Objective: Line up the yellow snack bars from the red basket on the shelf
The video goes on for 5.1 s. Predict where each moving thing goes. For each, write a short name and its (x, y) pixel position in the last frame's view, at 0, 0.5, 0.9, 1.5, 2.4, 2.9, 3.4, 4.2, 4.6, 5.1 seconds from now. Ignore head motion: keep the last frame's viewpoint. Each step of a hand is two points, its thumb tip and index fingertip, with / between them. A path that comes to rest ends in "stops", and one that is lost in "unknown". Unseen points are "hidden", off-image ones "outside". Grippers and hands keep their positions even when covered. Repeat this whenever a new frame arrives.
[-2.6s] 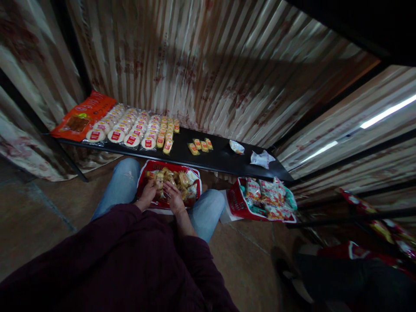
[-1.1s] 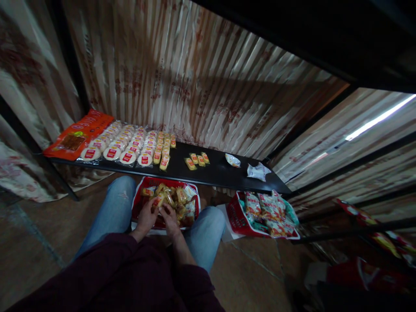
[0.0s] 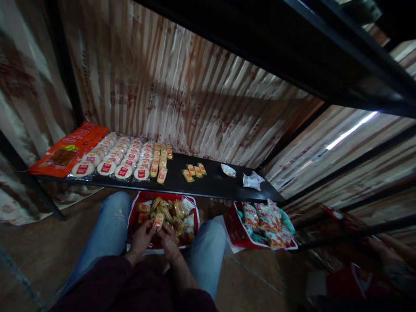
yellow snack bar with red label: (158, 222) (159, 217) (160, 217) (159, 212) (154, 178) (155, 173) stops
left hand: (153, 227)/(155, 222) (155, 223)/(154, 219) (156, 225)/(155, 219) (155, 219)/(155, 214) (152, 184)/(151, 180) (152, 178)/(151, 175) (154, 177)/(153, 174) (157, 179)/(156, 175) stops
right hand: (157, 229)/(156, 224) (159, 224)/(156, 219) (162, 223)/(162, 217) (160, 218)/(160, 212) (160, 189)/(159, 181) (164, 182)/(165, 173) (164, 180)/(171, 169) (165, 178)/(169, 170) (163, 179)/(166, 172) (165, 177)/(166, 173)

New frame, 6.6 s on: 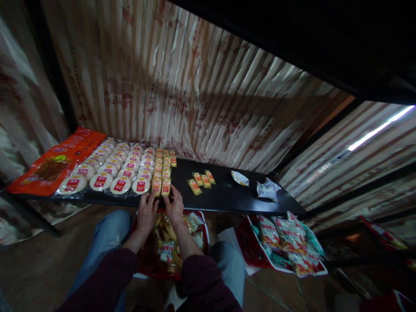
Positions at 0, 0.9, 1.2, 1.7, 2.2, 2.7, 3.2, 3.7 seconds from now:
yellow snack bar with red label: (156, 187) (158, 179) (158, 179) hidden hidden hidden hidden hidden
left hand: (157, 200)/(157, 190) (160, 195)/(161, 182) (163, 197)/(163, 184) (172, 196)/(170, 181) (172, 195)/(171, 183) (173, 193)/(170, 180) (173, 194)/(170, 181) (168, 193)/(169, 179)
right hand: (167, 195)/(172, 185) (167, 184)/(173, 176) (167, 183)/(170, 176) (172, 174)/(174, 168) (169, 169)/(165, 168) (166, 165)/(163, 164) (170, 165)/(167, 162) (177, 185)/(177, 177)

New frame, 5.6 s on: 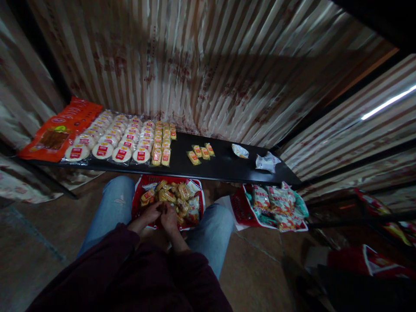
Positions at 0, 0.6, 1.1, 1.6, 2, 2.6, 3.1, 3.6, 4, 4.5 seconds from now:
left hand: (162, 213)/(166, 205) (160, 205)/(160, 200) (160, 202)/(157, 199) unknown
right hand: (165, 210)/(162, 203) (165, 207)/(164, 198) (162, 209)/(160, 201) (163, 207)/(162, 198) (165, 202)/(166, 194) (165, 201)/(166, 194) (165, 202)/(165, 195) (166, 201)/(166, 194) (166, 200)/(164, 196) (163, 200)/(162, 196)

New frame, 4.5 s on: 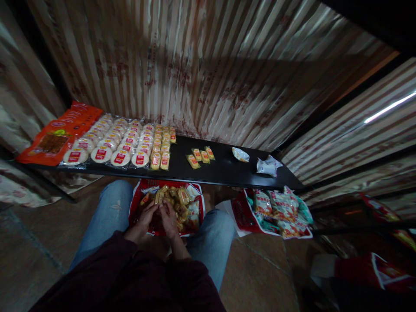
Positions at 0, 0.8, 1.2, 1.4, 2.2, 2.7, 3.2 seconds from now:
yellow snack bar with red label: (159, 198) (163, 201) (164, 201) (164, 201) (172, 197) (178, 189) (184, 167)
left hand: (158, 205)/(159, 200) (163, 209)/(161, 198) (163, 208)/(161, 199) (163, 209)/(161, 199) (168, 206)/(168, 202) (173, 198)/(174, 196) (177, 175)/(181, 172)
right hand: (161, 205)/(160, 200) (166, 205)/(167, 200) (167, 207)/(167, 202) (166, 207)/(166, 202) (176, 202)/(175, 199) (179, 198)/(181, 191) (186, 175)/(187, 170)

